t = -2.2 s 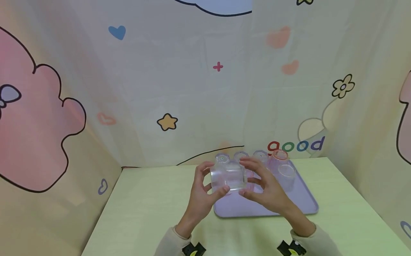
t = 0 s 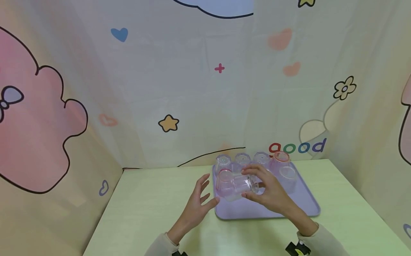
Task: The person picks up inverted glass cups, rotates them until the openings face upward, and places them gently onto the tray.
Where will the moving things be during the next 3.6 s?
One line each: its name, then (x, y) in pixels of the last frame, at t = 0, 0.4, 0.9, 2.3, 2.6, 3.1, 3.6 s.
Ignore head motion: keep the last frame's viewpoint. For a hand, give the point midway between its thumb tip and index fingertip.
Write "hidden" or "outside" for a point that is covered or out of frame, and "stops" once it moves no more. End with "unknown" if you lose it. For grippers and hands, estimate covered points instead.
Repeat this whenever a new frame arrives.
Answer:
clear glass cup: (238, 186) (245, 189) (245, 195) (235, 201) (232, 203) (228, 204) (227, 205)
left hand: (216, 181) (215, 184) (216, 189) (217, 193) stops
right hand: (241, 180) (242, 184) (240, 190) (231, 194) (229, 194) (225, 194) (224, 193)

